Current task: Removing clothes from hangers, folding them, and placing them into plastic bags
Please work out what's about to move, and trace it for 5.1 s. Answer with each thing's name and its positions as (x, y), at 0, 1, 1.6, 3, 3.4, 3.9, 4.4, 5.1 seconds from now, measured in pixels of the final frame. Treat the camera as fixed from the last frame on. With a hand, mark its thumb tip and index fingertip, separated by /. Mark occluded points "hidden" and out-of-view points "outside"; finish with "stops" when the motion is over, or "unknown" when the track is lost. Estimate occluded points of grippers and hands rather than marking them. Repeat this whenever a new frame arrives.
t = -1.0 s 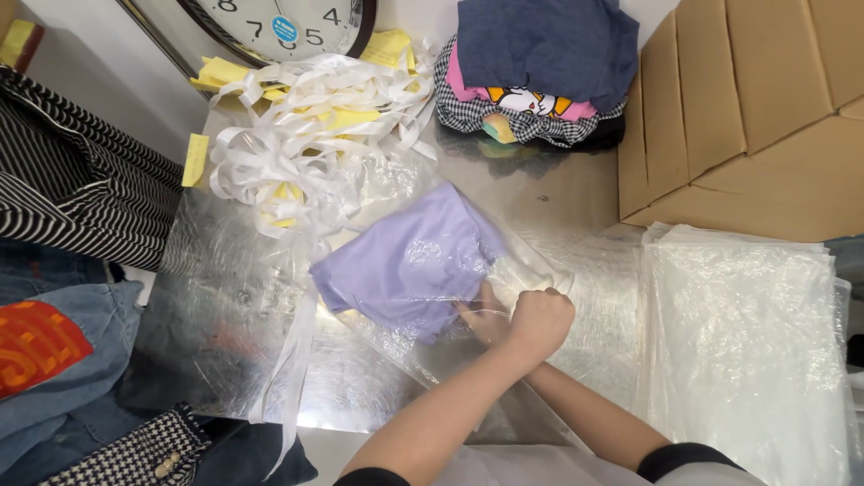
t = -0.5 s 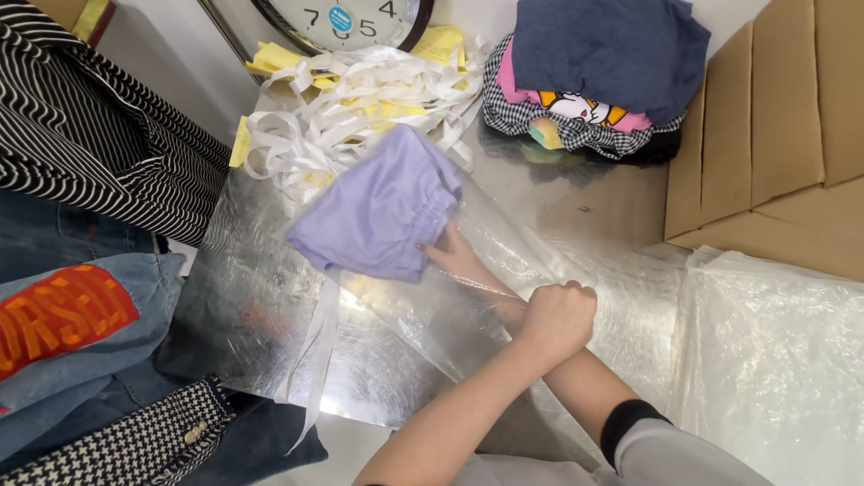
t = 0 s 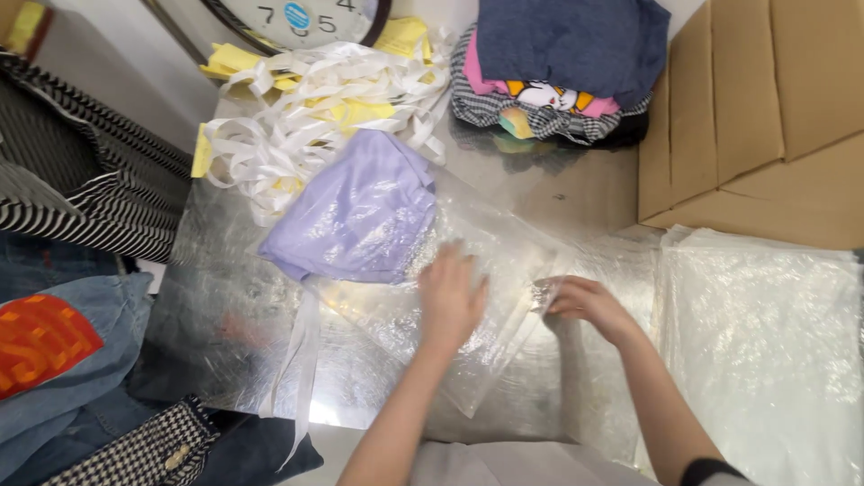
folded lavender shorts: (358, 213) (358, 213) (358, 213) (358, 213) (358, 213) (389, 252) (387, 251) (388, 243)
clear plastic bag: (425, 267) (420, 268) (444, 277) (428, 264) (407, 253) (399, 258) (399, 254) (397, 249)
left hand: (486, 278)/(476, 259) (383, 372)/(401, 330) (415, 368)/(425, 332) (376, 324)/(383, 325) (364, 323)/(372, 323) (353, 318)/(347, 319) (408, 259)/(377, 229) (406, 252)/(379, 223)
right hand: (554, 288)/(546, 282) (532, 248)/(546, 254) (565, 239)/(559, 236) (527, 242)/(523, 242) (491, 200)/(490, 208) (459, 192)/(470, 194) (410, 232)/(405, 198) (407, 230)/(403, 196)

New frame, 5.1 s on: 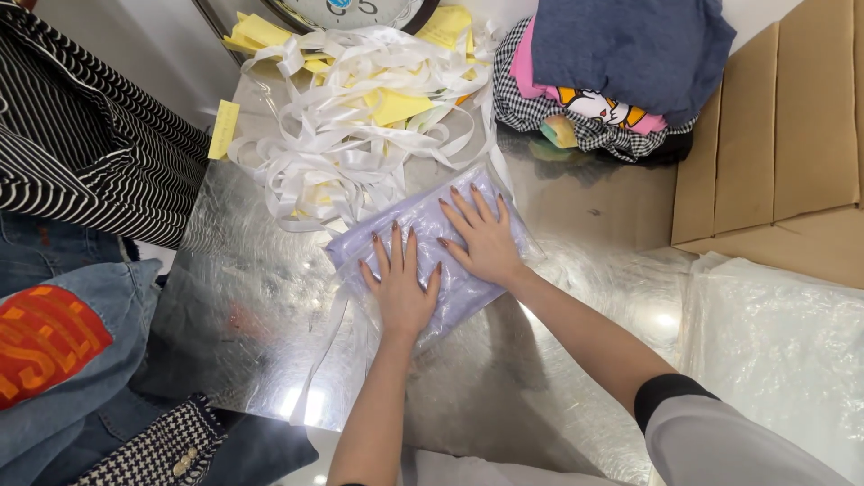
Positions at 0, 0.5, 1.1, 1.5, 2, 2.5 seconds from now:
folded lavender shorts: (427, 258) (426, 257) (430, 258) (432, 253) (477, 316) (473, 326)
clear plastic bag: (429, 261) (428, 259) (432, 265) (434, 261) (467, 308) (470, 321)
left hand: (439, 265)/(412, 232) (439, 268)/(413, 235) (423, 376)/(413, 329) (385, 353)/(400, 327) (343, 244)/(342, 253) (381, 315)/(379, 336)
right hand: (442, 241)/(440, 204) (446, 242)/(443, 204) (537, 285)/(506, 248) (532, 256)/(520, 245) (562, 222)/(553, 210) (538, 276)/(562, 290)

